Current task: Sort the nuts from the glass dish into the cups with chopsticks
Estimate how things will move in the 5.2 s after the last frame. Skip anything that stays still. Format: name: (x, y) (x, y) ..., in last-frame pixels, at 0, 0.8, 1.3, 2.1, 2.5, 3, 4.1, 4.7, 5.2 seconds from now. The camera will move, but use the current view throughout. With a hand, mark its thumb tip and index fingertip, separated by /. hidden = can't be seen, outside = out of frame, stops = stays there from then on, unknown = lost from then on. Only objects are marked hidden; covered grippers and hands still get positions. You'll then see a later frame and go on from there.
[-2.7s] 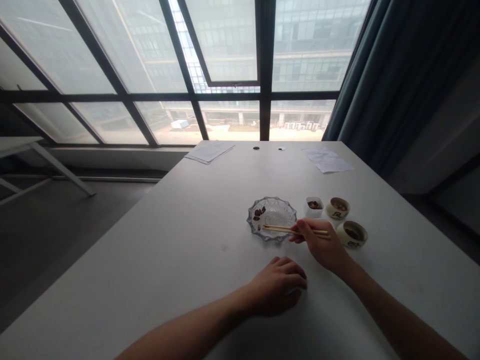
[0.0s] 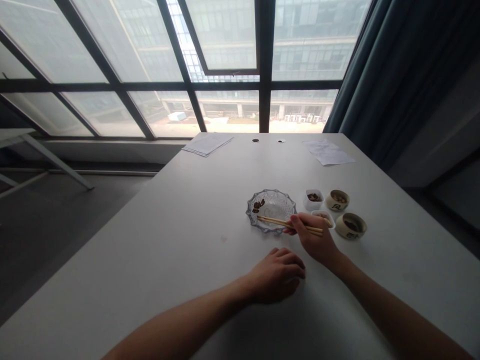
wooden chopsticks: (291, 225) (288, 227) (288, 227) (287, 228) (287, 228) (286, 228) (294, 221) (306, 214) (351, 194)
small brown nut: (259, 218) (259, 217) (258, 217) (258, 217) (259, 217) (259, 216) (261, 217) (268, 205) (312, 186)
right hand: (290, 214)/(288, 229) (287, 221)/(284, 234) (286, 222)/(283, 235) (285, 222)/(282, 234) (285, 223)/(282, 235) (284, 223)/(281, 235) (294, 211)/(288, 221) (309, 201)/(301, 210) (350, 179)/(343, 190)

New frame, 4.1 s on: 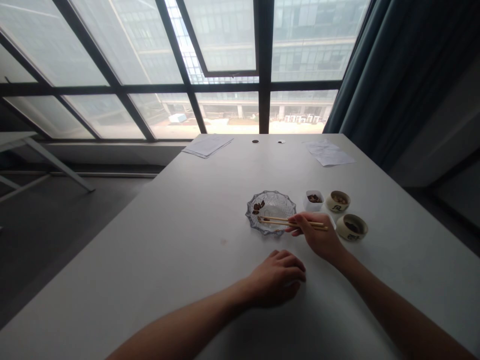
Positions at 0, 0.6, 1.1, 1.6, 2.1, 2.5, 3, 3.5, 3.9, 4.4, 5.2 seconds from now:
wooden chopsticks: (294, 223) (307, 216) (351, 195) (299, 220) (300, 220) (301, 220) (301, 221) (306, 216) (355, 196) (292, 220) (297, 214)
small brown nut: (260, 219) (268, 208) (312, 188) hidden hidden hidden hidden hidden hidden hidden hidden
small brown nut: (267, 220) (267, 220) (267, 220) (267, 217) (267, 218) (268, 218) (268, 217) (271, 207) (317, 192) hidden hidden
right hand: (294, 214)/(288, 223) (309, 203)/(301, 212) (350, 180)/(344, 192) (297, 212)/(297, 226) (298, 208)/(297, 220) (300, 206)/(299, 220) (298, 207)/(298, 220) (307, 204)/(303, 217) (357, 179)/(350, 193) (292, 216)/(289, 226) (303, 205)/(297, 212)

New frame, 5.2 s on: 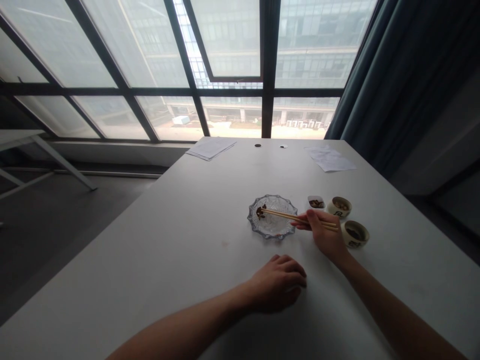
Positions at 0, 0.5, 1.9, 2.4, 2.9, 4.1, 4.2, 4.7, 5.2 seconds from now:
wooden chopsticks: (299, 219) (297, 221) (332, 213) (332, 212) (344, 208) (301, 218) (313, 212) (351, 204) (295, 224)
dark brown nut: (259, 214) (260, 213) (297, 206) (298, 204) (307, 198) hidden hidden hidden hidden
dark brown nut: hidden hidden hidden hidden (265, 207) (266, 206) (276, 198) hidden hidden
right hand: (306, 211)/(299, 217) (301, 212)/(296, 221) (327, 199)/(324, 212) (329, 197)/(325, 210) (341, 193)/(336, 204) (304, 209)/(298, 216) (318, 201)/(309, 209) (347, 192)/(342, 200) (293, 219)/(291, 228)

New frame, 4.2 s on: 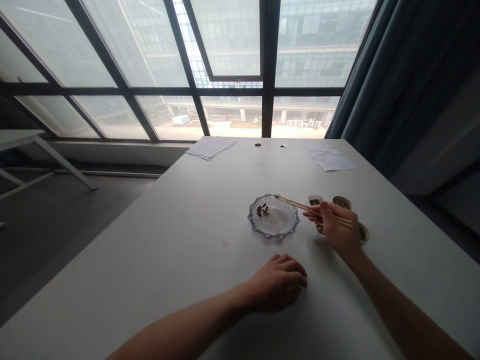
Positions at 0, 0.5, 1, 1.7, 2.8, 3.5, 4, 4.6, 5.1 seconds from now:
wooden chopsticks: (313, 211) (352, 204) (295, 223) (295, 224) (292, 225) (295, 225) stops
right hand: (319, 200)/(310, 208) (348, 191)/(343, 199) (293, 218)/(291, 227) (296, 218)/(291, 227) (295, 222)/(287, 229) (298, 219)/(291, 226) stops

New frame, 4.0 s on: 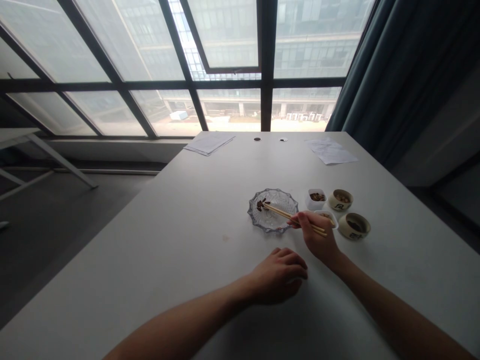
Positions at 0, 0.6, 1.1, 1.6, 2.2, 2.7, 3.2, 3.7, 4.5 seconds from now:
wooden chopsticks: (295, 219) (297, 220) (298, 220) (299, 217) (302, 218) (302, 219) (297, 226) (293, 228) (289, 232)
right hand: (299, 213)/(291, 220) (299, 212)/(293, 221) (300, 211)/(294, 220) (302, 211)/(296, 219) (307, 207)/(298, 218) (310, 209)/(299, 219) (305, 218)/(294, 227) (298, 222)/(290, 233) (292, 227)/(286, 237)

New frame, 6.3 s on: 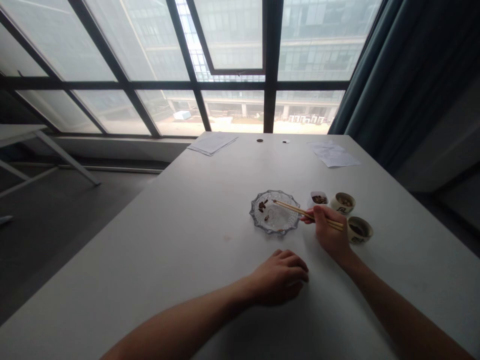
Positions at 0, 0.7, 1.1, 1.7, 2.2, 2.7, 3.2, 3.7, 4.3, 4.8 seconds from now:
wooden chopsticks: (309, 214) (323, 211) (301, 221) (324, 208) (357, 199) (334, 213) (318, 245) (292, 219) (294, 218) (315, 219)
small brown nut: (266, 218) (266, 218) (266, 216) (283, 198) hidden hidden hidden hidden hidden hidden
dark brown nut: hidden hidden hidden (266, 201) (266, 201) (266, 201) (266, 201) (266, 201) (265, 203) (281, 196)
left hand: (302, 288)/(308, 285) (302, 288)/(308, 285) (303, 288)/(308, 284) (302, 288)/(309, 285) (302, 287)/(309, 285) (302, 287)/(308, 286) (294, 282)/(305, 289) stops
right hand: (313, 205)/(307, 214) (325, 200)/(319, 210) (300, 216)/(299, 225) (331, 194)/(322, 205) (352, 186)/(348, 195) (338, 207)/(329, 211) (324, 242)/(317, 244) (293, 212)/(289, 219) (296, 210)/(294, 218) (324, 210)/(317, 216)

